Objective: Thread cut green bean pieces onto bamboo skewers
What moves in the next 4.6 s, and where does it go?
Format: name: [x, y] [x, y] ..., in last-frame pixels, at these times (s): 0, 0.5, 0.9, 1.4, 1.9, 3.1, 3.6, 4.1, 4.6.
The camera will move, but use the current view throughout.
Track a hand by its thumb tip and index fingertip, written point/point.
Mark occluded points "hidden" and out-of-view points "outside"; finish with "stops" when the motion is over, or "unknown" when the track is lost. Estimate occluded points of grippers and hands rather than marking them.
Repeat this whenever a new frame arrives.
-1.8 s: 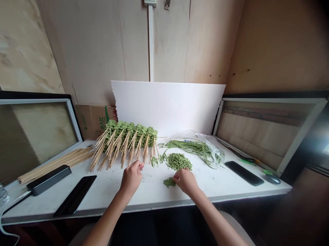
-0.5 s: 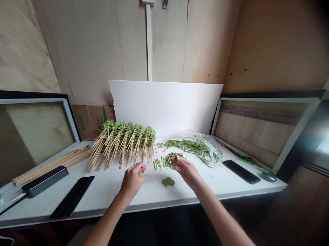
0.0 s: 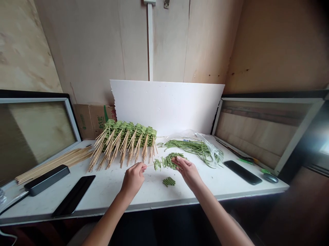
cut green bean piece: hidden hidden hidden hidden [171, 180] [175, 160] [175, 161] [174, 162] [176, 160]
right hand: [178, 157]/[175, 158] [177, 158]/[173, 159] [177, 158]/[173, 159] [175, 159]/[173, 158] [170, 181]/[171, 182] [179, 157]/[177, 157] [178, 158]/[177, 157] [177, 159]/[176, 159] [178, 157]/[177, 155]

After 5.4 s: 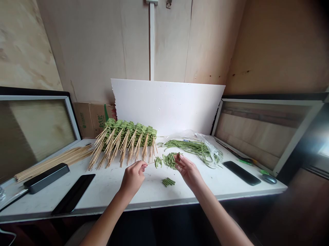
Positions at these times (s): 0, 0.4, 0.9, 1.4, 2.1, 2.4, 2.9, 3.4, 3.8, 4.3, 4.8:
cut green bean piece: hidden hidden hidden hidden [170, 181] [170, 179] [177, 162] [176, 160] stops
right hand: [180, 156]/[177, 155] [180, 156]/[177, 156] [178, 158]/[177, 157] [176, 159]/[175, 160] [167, 180]/[173, 182] [170, 180]/[171, 179] [180, 158]/[176, 160] [180, 157]/[176, 158] [180, 158]/[177, 157] [179, 158]/[176, 158] [180, 156]/[178, 156]

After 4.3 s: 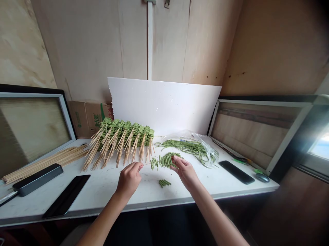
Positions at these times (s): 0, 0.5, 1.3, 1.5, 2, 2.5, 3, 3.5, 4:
bamboo skewer with green bean pieces: [155, 163] [156, 162] [157, 163] [157, 164] [157, 164] [155, 161] [147, 170] [144, 176] [143, 175]
left hand: [133, 171]/[143, 168] [134, 171]/[144, 168] [134, 172]/[145, 169] [133, 172]/[145, 170] [134, 173]/[146, 170] [134, 169]/[144, 167] [132, 171]/[133, 176] [132, 177]/[133, 179] [130, 178]/[134, 179]
right hand: [175, 157]/[172, 158] [177, 156]/[175, 156] [175, 158]/[174, 158] [175, 158]/[174, 158] [174, 159]/[173, 159] [176, 155]/[173, 156] [168, 163]/[166, 166] [162, 180]/[149, 173] [158, 176]/[149, 172]

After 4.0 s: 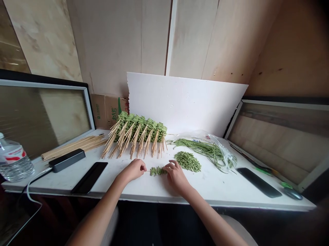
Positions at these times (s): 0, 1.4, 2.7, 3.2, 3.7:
bamboo skewer with green bean pieces: [156, 171] [156, 170] [165, 162] [169, 164] [170, 164]
cut green bean piece: hidden [167, 168] [187, 162] [186, 163] hidden
left hand: [143, 171]/[147, 173] [143, 171]/[146, 173] [153, 163]/[151, 166] [158, 165]/[156, 168] [158, 165]/[157, 168]
right hand: [171, 173]/[162, 169] [165, 167]/[162, 167] [189, 162]/[188, 157] [190, 161]/[187, 160] [190, 161]/[185, 161]

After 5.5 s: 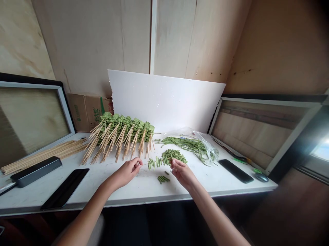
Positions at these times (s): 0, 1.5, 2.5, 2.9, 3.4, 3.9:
bamboo skewer with green bean pieces: [154, 163] [155, 163] [157, 162] [157, 164] [158, 163] [159, 153]
left hand: [142, 165]/[141, 168] [144, 166]/[143, 167] [145, 166]/[146, 167] [146, 166]/[147, 167] [146, 167]/[148, 168] [146, 159]/[148, 162]
right hand: [173, 161]/[170, 162] [173, 159]/[171, 159] [173, 159]/[172, 159] [173, 160]/[171, 160] [174, 159]/[172, 160] [190, 149]/[187, 147]

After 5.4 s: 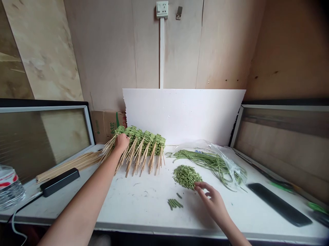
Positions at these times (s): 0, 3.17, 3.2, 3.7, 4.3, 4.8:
bare bamboo skewer: hidden hidden hidden [85, 157] [82, 130] [132, 155]

